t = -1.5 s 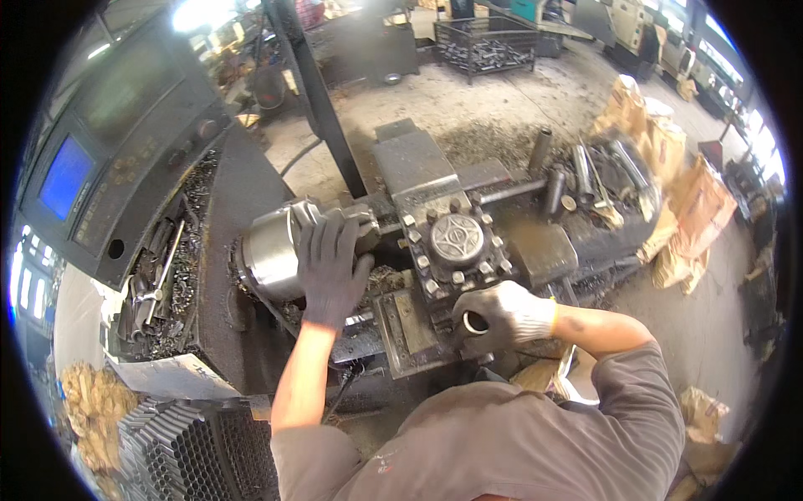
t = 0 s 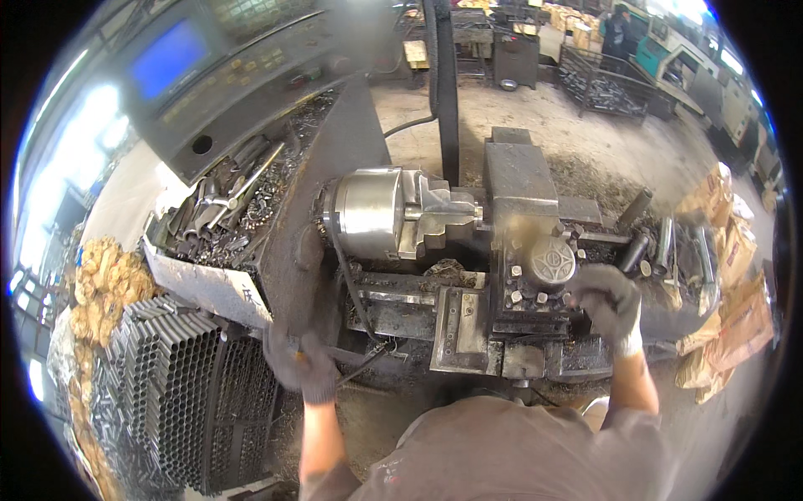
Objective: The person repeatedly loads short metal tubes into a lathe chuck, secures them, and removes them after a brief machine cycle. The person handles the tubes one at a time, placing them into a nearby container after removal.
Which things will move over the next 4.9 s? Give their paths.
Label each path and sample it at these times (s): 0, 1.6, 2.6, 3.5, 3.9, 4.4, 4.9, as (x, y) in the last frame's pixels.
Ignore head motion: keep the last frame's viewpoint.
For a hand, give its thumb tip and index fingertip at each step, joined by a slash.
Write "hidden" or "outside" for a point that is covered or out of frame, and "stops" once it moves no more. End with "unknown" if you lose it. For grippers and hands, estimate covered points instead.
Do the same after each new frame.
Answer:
left hand: (307, 330)/(280, 318) outside outside (510, 481)/(510, 475) outside outside outside
right hand: (588, 296)/(578, 279) (389, 408)/(390, 406) outside unknown

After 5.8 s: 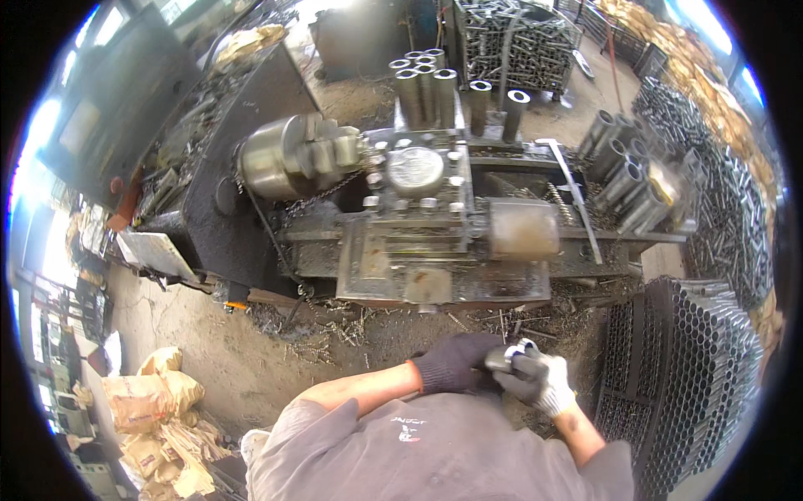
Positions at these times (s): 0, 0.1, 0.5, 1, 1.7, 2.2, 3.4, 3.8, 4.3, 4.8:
short steel tube: (366, 146) (366, 146) (366, 146) (366, 146) (366, 146) hidden (430, 140) hidden hidden hidden
short steel tube: (499, 359) (438, 336) (352, 248) (359, 246) (359, 246) (359, 246) (359, 246) (343, 176) (404, 149) (397, 154)
short steel tube: (524, 352) (477, 335) (426, 268) stops
left hand: (495, 370)/(500, 344) (453, 355)/(451, 328) (390, 269)/(380, 246) (335, 226)/(317, 213) (378, 204)/(379, 201) (376, 154)/(373, 131) (370, 226)/(354, 187) (365, 203)/(367, 197) (311, 271)/(312, 271) (225, 329)/(239, 334)
right hand: (509, 375)/(510, 361) (469, 359)/(462, 339) (435, 291)/(405, 271) (378, 168)/(382, 163) (375, 101)/(381, 91) (401, 166)/(400, 165) (461, 154)/(459, 145) (358, 149)/(335, 133) (438, 159)/(442, 148) (429, 168)/(429, 157)

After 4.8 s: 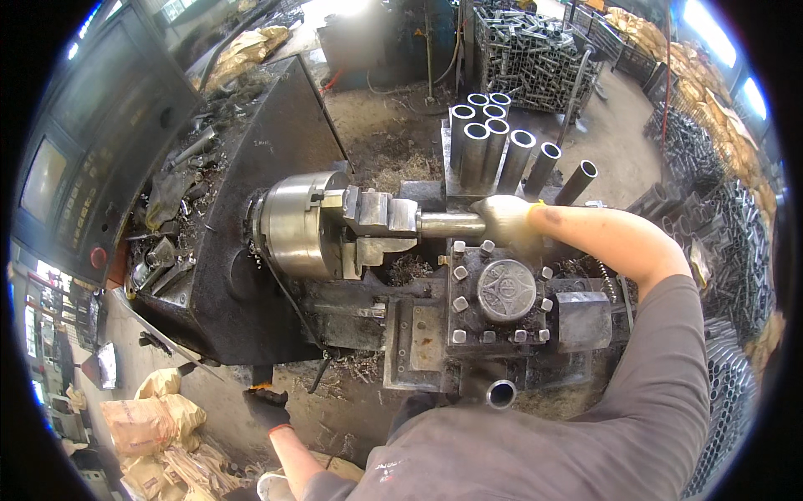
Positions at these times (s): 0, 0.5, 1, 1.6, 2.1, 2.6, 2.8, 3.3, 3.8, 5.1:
short steel tube: hidden (497, 235) (520, 184) (621, 384) (422, 493) outside outside outside outside outside
short steel tube: (452, 225) (415, 217) (419, 223) (424, 231) (424, 231) hidden hidden hidden hidden hidden
left hand: (241, 390)/(258, 396) (246, 388)/(258, 395) (199, 369)/(181, 366) (204, 302)/(175, 273) (423, 462)/(405, 447) outside outside outside outside unknown
right hand: (482, 239)/(480, 223) (435, 235)/(418, 193) (527, 209)/(531, 193) (598, 389)/(601, 342) (420, 499)/(399, 492) outside outside outside unknown

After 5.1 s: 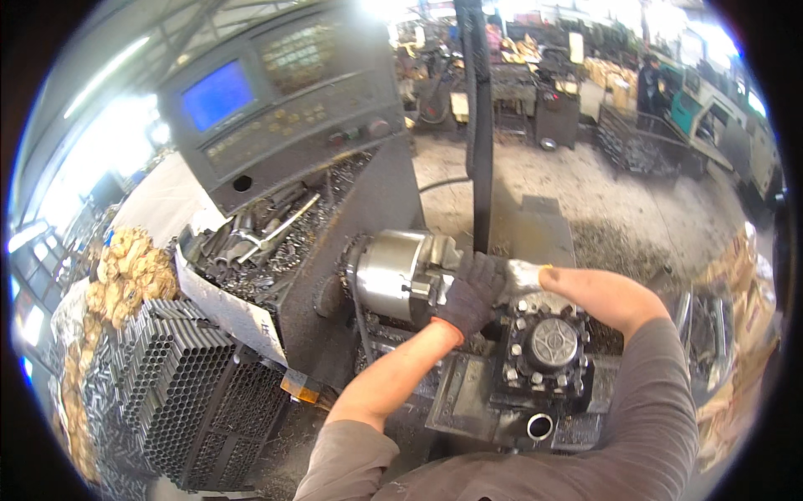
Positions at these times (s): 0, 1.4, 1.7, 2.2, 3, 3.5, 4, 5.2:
short steel tube: (532, 428) (532, 428) (527, 425) (524, 284) (510, 291) (494, 287) (494, 287) hidden
left hand: (491, 303)/(500, 271) (399, 274)/(404, 225) (408, 286)/(397, 246) (293, 401)/(307, 396) (291, 396)/(302, 399) (289, 398)/(285, 398) (351, 203)/(324, 166) outside
right hand: (501, 295)/(493, 283) (616, 451)/(629, 434) (514, 428)/(514, 401) (554, 296)/(557, 287) (530, 296)/(530, 295) (584, 311)/(582, 311) (605, 223)/(607, 207) outside

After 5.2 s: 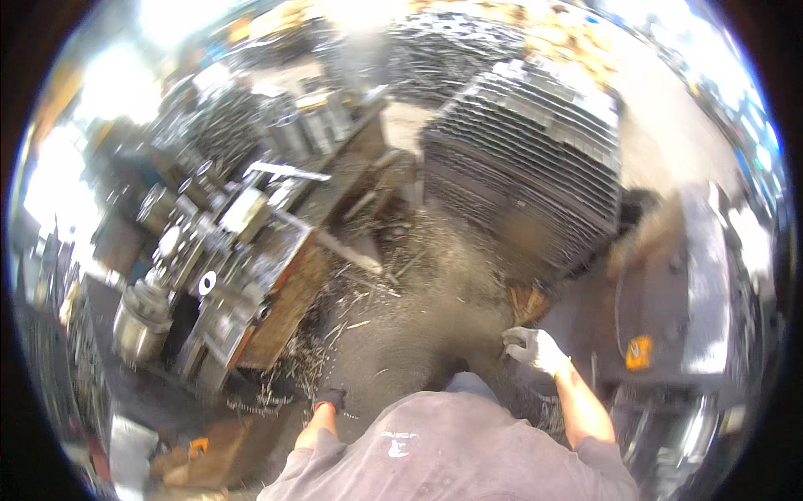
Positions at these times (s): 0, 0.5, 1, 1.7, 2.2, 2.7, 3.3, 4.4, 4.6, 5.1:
short steel tube: hidden hidden hidden (165, 277) (165, 277) (165, 277) (185, 277) (126, 239) (126, 239) hidden
short steel tube: (220, 291) (220, 291) (220, 291) (220, 291) (220, 291) (220, 291) (220, 291) (206, 284) (164, 285) (180, 257)
left hand: (344, 391)/(342, 396) (359, 409)/(359, 416) (291, 414)/(300, 415) (223, 468)/(229, 468) (292, 439)/(296, 440) (351, 438)/(351, 441) (359, 431)/(361, 434) (221, 278)/(221, 277) (182, 276)/(189, 280) (217, 388)/(223, 389)
right hand: (511, 349)/(509, 336) (507, 344)/(508, 349) (443, 276)/(442, 276) (210, 235)/(188, 227) (170, 282)/(172, 289) (166, 264)/(166, 260) (199, 261)/(199, 256) (169, 257)/(158, 263) (164, 252)/(158, 252) (199, 233)/(197, 227)

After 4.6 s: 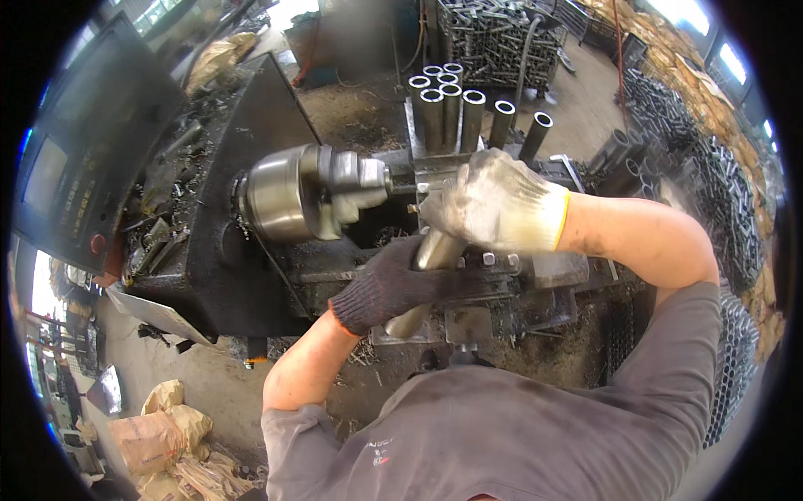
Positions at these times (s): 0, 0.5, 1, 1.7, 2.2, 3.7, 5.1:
short steel tube: (439, 164) hidden hidden (483, 144) (608, 246) outside outside
short steel tube: (427, 276) (425, 173) (400, 180) (397, 176) (397, 176) hidden hidden
left hand: (459, 282)/(446, 267) (327, 323)/(331, 324) (242, 377)/(259, 378) (209, 337)/(190, 336) (139, 199)/(114, 188) outside outside
right hand: (461, 216)/(452, 206) (471, 172)/(473, 160) (411, 194)/(416, 196) (494, 171)/(496, 155) (593, 262)/(596, 258) outside outside

